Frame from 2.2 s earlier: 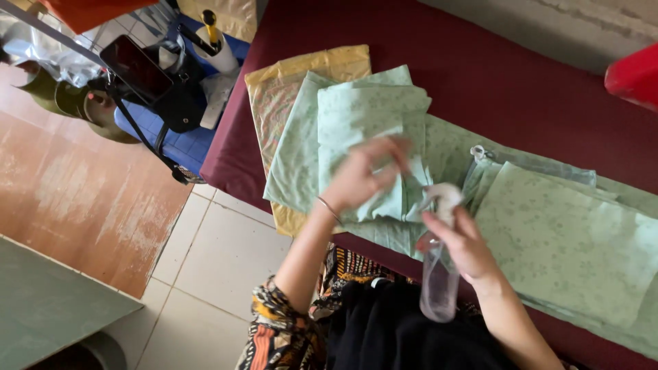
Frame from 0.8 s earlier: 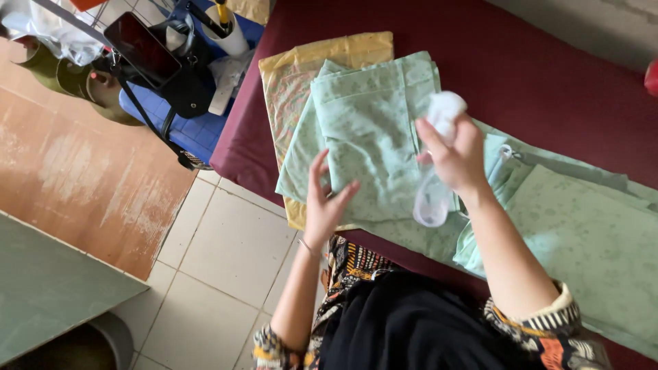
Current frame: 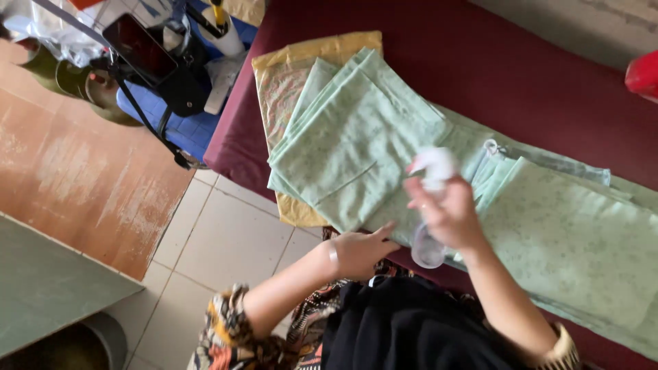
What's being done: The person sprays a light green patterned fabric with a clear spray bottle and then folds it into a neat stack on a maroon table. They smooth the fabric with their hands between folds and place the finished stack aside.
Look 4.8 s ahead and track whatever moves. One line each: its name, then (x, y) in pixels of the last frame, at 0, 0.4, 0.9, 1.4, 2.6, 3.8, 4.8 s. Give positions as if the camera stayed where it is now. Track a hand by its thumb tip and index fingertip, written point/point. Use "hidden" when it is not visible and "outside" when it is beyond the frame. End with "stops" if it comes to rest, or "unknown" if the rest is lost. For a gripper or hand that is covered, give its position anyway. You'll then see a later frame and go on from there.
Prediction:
clear spray bottle with white trigger: (431, 213) (399, 184) (395, 243) (406, 206) (397, 183) (462, 92) (462, 92)
small folded light green floral cloth: (360, 142) (360, 142) (355, 139) (327, 87) (308, 158) (565, 239) (514, 197)
left hand: (370, 271)/(397, 248) (331, 212)/(303, 186) (327, 213)/(324, 206) (340, 84)/(367, 83) (283, 194)/(283, 184) (485, 218)/(466, 156) (585, 257)/(596, 199)
right hand: (413, 180)/(417, 159) (380, 154)/(383, 150) (370, 220)/(374, 202) (376, 194)/(389, 180) (348, 155)/(358, 145) (602, 263)/(605, 263) (653, 276)/outside

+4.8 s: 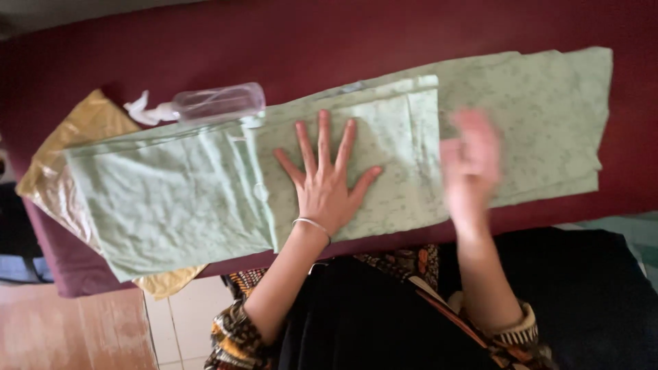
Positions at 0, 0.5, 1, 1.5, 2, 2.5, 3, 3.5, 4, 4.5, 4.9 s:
clear spray bottle with white trigger: (203, 105) (203, 105) (203, 105) (203, 105) (203, 105) (203, 105) (203, 105) (203, 105) (203, 105) (148, 41) (402, 212)
large light green floral sheet: (355, 164) (351, 160) (272, 178) (281, 174) (274, 181) (268, 184) (249, 194) stops
left hand: (384, 173)/(358, 122) (441, 211)/(426, 162) (439, 217)/(428, 171) (372, 185)/(357, 172) (399, 255)/(394, 231) (356, 162)/(337, 115) (362, 172)/(347, 128) (329, 177)/(314, 139) (291, 188)/(277, 159) (284, 186)/(271, 156) (278, 186)/(269, 154)
right hand: (447, 146)/(464, 120) (557, 156)/(556, 134) (410, 239)/(411, 209) (358, 222)/(358, 220) (340, 225)/(342, 213) (305, 290)/(293, 254) (326, 175)/(338, 129) (337, 146)/(349, 104) (229, 139)/(212, 109) (121, 72)/(122, 46) (366, 199)/(368, 173)

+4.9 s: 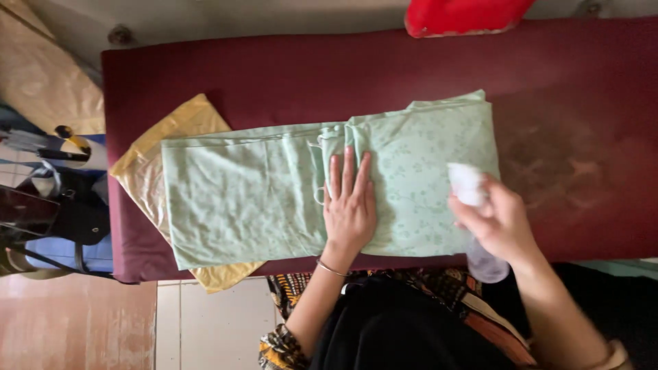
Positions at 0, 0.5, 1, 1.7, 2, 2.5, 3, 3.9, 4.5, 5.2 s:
clear spray bottle with white trigger: (479, 226) (487, 283) (503, 299) (467, 300) (485, 291) (435, 212) (414, 252) (490, 268) (537, 278) (547, 192)
large light green floral sheet: (331, 190) (331, 190) (331, 190) (346, 187) (337, 177) (338, 182) (349, 183) (416, 172) (418, 172) (420, 181)
left hand: (369, 184)/(367, 152) (372, 183)/(368, 151) (385, 249)/(401, 215) (470, 203)/(473, 206) (379, 240)/(397, 230) (314, 234)/(304, 206) (199, 232)/(181, 246) (510, 206)/(499, 197) (523, 218)/(519, 202) (515, 247)/(511, 235)
right hand: (455, 205)/(457, 182) (480, 270)/(484, 238) (499, 280)/(505, 267) (445, 284)/(467, 269) (463, 284)/(462, 266) (421, 173)/(400, 160) (396, 222)/(390, 185) (435, 239)/(448, 231) (551, 259)/(549, 232) (532, 166)/(511, 152)

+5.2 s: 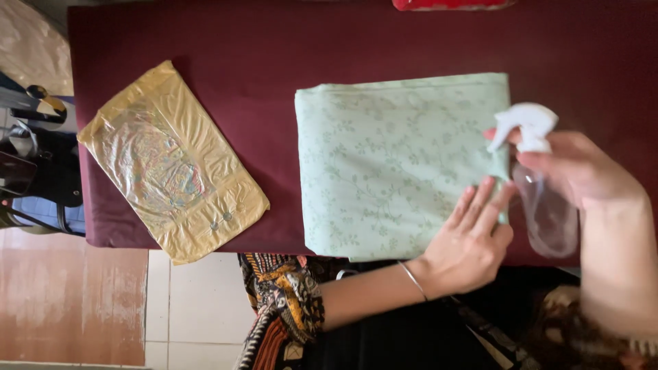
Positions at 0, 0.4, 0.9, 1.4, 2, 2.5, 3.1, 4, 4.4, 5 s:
clear spray bottle with white trigger: (540, 185) (515, 180) (493, 188) (477, 183) (431, 245) (478, 302) (541, 170) (515, 221) stops
large light green floral sheet: (401, 168) (389, 168) (389, 168) (389, 168) (389, 168) (389, 168) (389, 168) (361, 157) (365, 179) (368, 167)
left hand: (496, 242)/(493, 230) (469, 210)/(463, 153) (473, 221)/(464, 159) (478, 226)/(487, 188) (464, 302)/(479, 291) (338, 248)/(345, 232) (433, 191)/(403, 136) (289, 176)/(309, 164) (259, 177)/(275, 164) (294, 175)/(295, 172)
right hand: (524, 156)/(503, 140) (501, 150)/(486, 142) (518, 131)/(470, 123) (456, 146)/(459, 126) (403, 242)/(407, 225) (455, 294)/(461, 278) (521, 139)/(541, 126) (280, 211)/(275, 146) (338, 210)/(329, 186) (443, 147)/(442, 133)

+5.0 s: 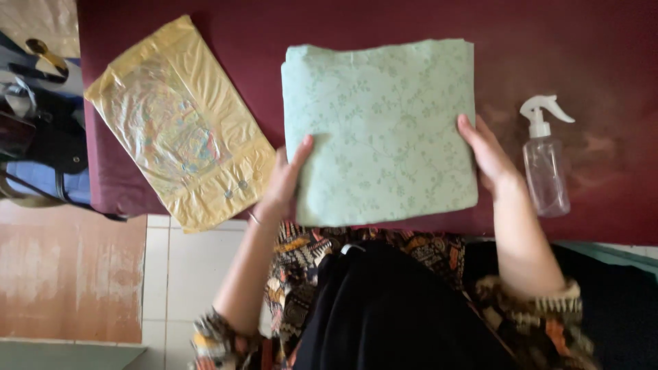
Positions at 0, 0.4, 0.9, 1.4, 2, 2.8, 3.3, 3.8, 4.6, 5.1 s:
clear spray bottle with white trigger: (545, 162) (545, 162) (545, 162) (545, 162) (545, 162) (552, 175) (499, 187) (511, 207) (414, 133) (432, 48)
large light green floral sheet: (380, 134) (391, 94) (387, 104) (391, 117) (426, 87) (430, 142) (426, 143) (423, 143) (330, 47) (323, 45)
left hand: (306, 135)/(304, 137) (290, 62)/(319, 68) (318, 120)/(278, 78) (365, 111)/(318, 72) (343, 158)/(310, 101) (335, 171)/(310, 140) (340, 174)/(315, 143) (312, 158)/(309, 134) (264, 78)/(270, 85) (276, 102)/(281, 100)
right hand: (459, 112)/(456, 103) (492, 46)/(462, 53) (470, 65)/(500, 25) (459, 83)/(477, 51) (494, 112)/(493, 81) (534, 155)/(566, 132) (486, 217)/(479, 175) (475, 230)/(476, 188) (383, 129)/(377, 110) (405, 58)/(407, 44)

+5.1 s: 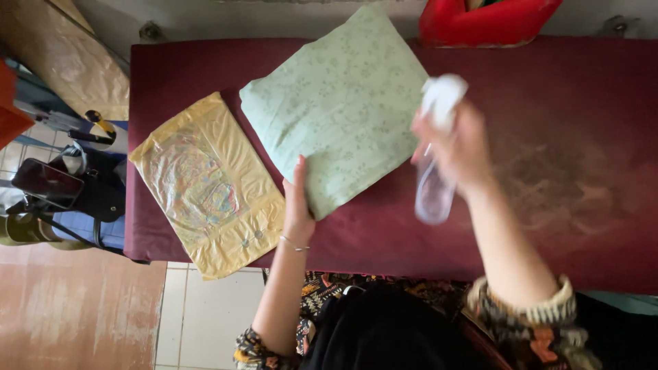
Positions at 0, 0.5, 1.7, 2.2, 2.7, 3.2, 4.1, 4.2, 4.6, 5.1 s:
clear spray bottle with white trigger: (437, 156) (459, 202) (385, 163) (425, 230) (497, 88) (495, 249) (396, 199) (332, 208) (257, 152) (191, 163)
large light green floral sheet: (342, 110) (349, 104) (355, 108) (355, 108) (367, 105) (406, 128) (389, 145) stops
left hand: (300, 159)/(303, 154) (313, 148)/(300, 133) (302, 175)/(299, 167) (287, 167)/(304, 157) (326, 160)/(318, 150) (371, 122)/(354, 88) (294, 113)/(288, 115) (255, 166)/(240, 152) (187, 182)/(173, 148) (195, 182)/(148, 112)
right hand: (416, 127)/(418, 114) (470, 171)/(480, 155) (358, 133)/(363, 122) (393, 227)/(385, 200) (488, 54)/(480, 54) (491, 224)/(477, 228) (377, 179)/(376, 150) (305, 189)/(310, 151) (256, 147)/(284, 112) (212, 156)/(233, 82)

